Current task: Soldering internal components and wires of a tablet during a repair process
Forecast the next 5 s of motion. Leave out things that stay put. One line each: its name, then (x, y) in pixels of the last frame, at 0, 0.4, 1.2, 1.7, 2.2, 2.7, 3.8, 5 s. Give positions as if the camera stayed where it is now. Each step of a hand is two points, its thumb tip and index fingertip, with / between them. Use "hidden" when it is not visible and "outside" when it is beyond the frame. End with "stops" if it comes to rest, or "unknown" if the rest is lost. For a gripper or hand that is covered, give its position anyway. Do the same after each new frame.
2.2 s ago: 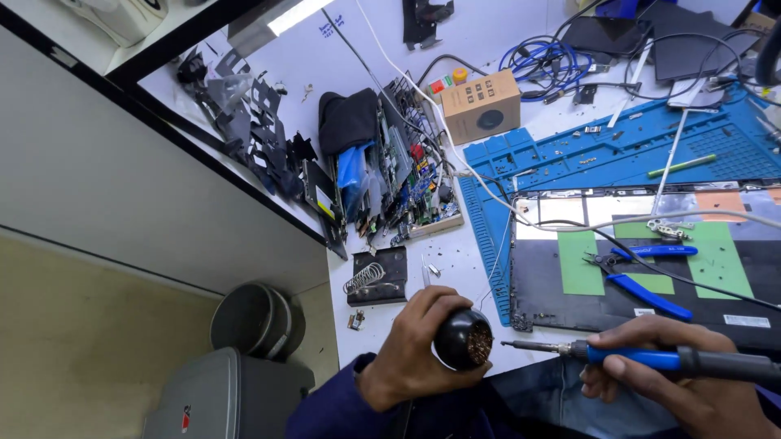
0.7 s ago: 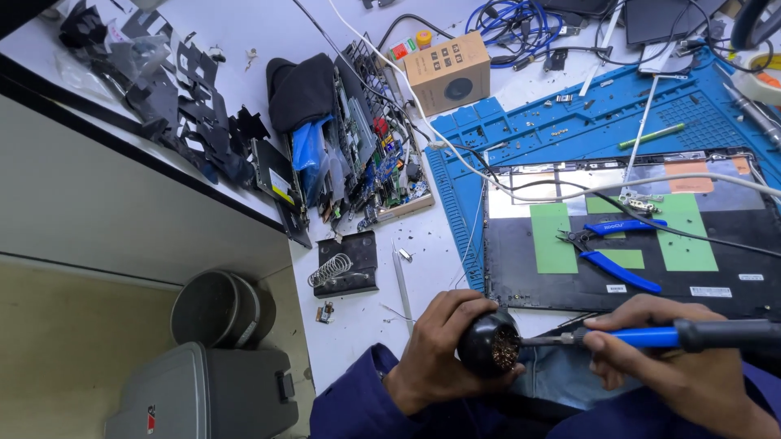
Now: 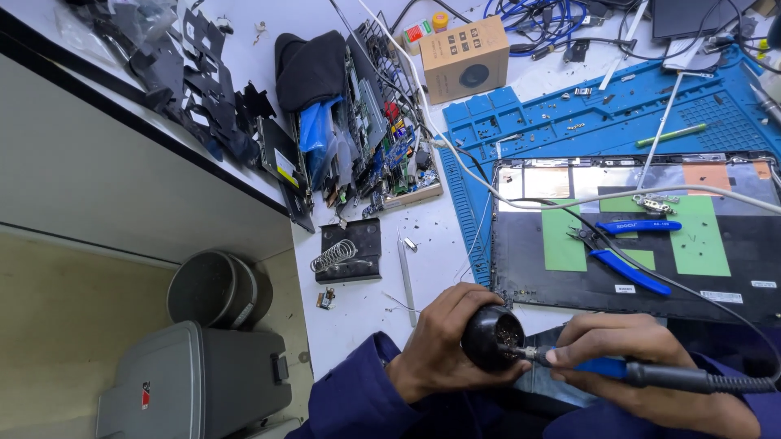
blue and grey soldering iron: (610, 368) (604, 354) (656, 343) (614, 354) (601, 349) (602, 358) (592, 364) (594, 367)
round black tip cleaner with brass wool: (493, 339) (498, 347) (481, 337) (497, 350) (498, 355) (489, 347) stops
left hand: (526, 370)/(502, 305) (529, 383)/(510, 314) (514, 372)/(493, 305) (524, 385)/(510, 316) (524, 396)/(509, 322) (518, 381)/(501, 316) stops
right hand: (554, 379)/(554, 369) (554, 371)/(548, 349) (601, 366)/(590, 345) (560, 364)/(559, 343) (543, 367)/(549, 336) (577, 380)/(562, 339) (543, 384)/(535, 357) (548, 377)/(548, 363)

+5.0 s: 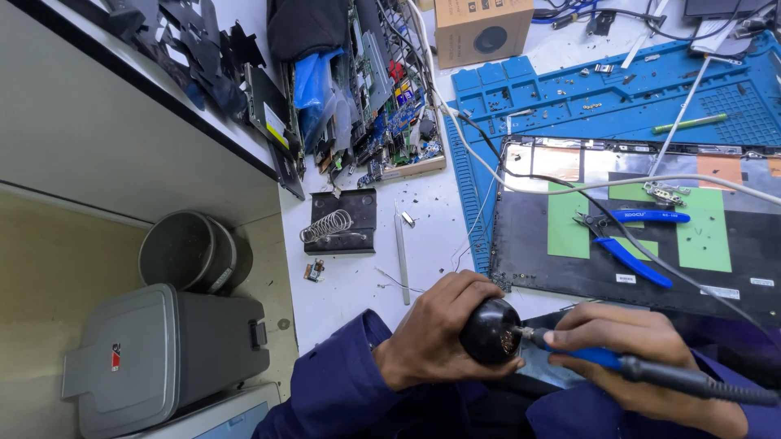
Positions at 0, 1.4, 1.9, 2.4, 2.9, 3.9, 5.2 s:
blue and grey soldering iron: (603, 359) (617, 341) (612, 335) (614, 336) (652, 307) (630, 287) (622, 277)
round black tip cleaner with brass wool: (491, 332) (486, 329) (488, 331) (488, 330) (481, 325) (519, 118) hidden
left hand: (520, 369)/(503, 298) (516, 369)/(501, 298) (517, 370)/(503, 299) (518, 367)/(503, 297) (511, 361)/(495, 288) (544, 173)/(536, 66) (556, 116)/(571, 123)
right hand: (553, 366)/(553, 351) (604, 336)/(565, 323) (603, 331)/(577, 317) (588, 335)/(571, 313) (654, 295)/(627, 291) (597, 317)/(600, 294) (583, 288)/(585, 279)

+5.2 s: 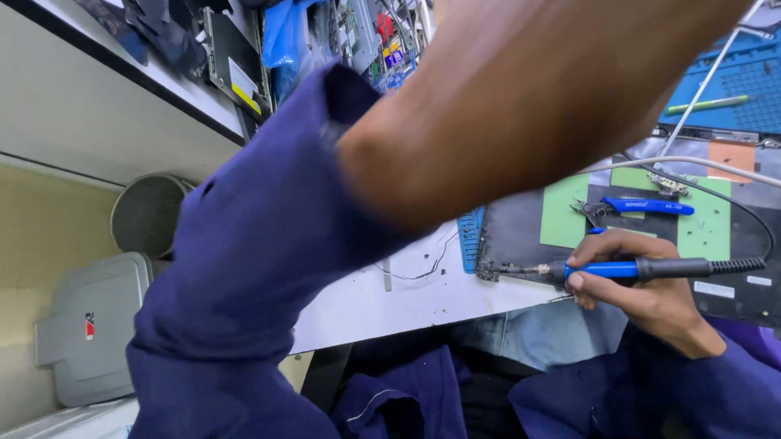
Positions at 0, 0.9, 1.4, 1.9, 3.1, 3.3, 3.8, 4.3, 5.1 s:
blue and grey soldering iron: (610, 270) (604, 290) (604, 288) (601, 290) (609, 273) stops
left hand: (558, 89)/(575, 99) (355, 437)/(363, 402) stops
right hand: (568, 279)/(571, 269) (573, 302)/(563, 293) (575, 303)/(563, 290) (571, 303)/(560, 289) (573, 270)/(575, 273) (571, 271)/(577, 281) (571, 272)/(572, 273) (572, 271)/(569, 268) (572, 274)/(569, 277)

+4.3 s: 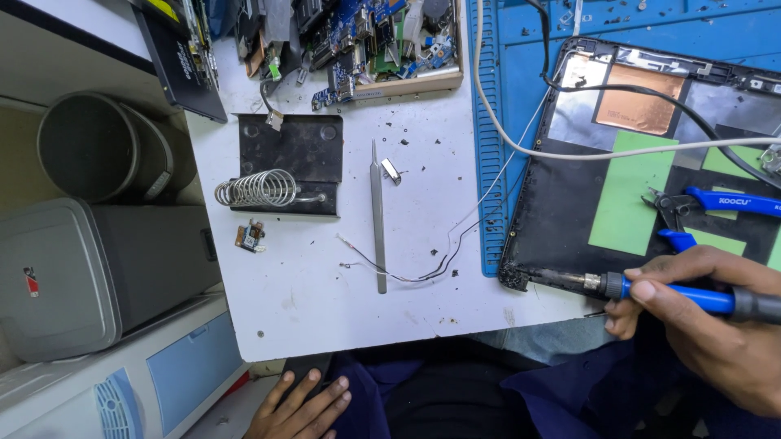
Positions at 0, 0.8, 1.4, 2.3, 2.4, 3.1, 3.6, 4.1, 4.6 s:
blue and grey soldering iron: (686, 296) (683, 304) (674, 312) (668, 316) (668, 316) (668, 317) (674, 316) (676, 310) (678, 309)
right hand: (634, 288)/(628, 281) (633, 292)/(625, 292) (623, 303)/(615, 295) (617, 306)/(611, 294) (616, 306)/(612, 300) (616, 306)/(605, 300) (623, 305)/(618, 296) stops

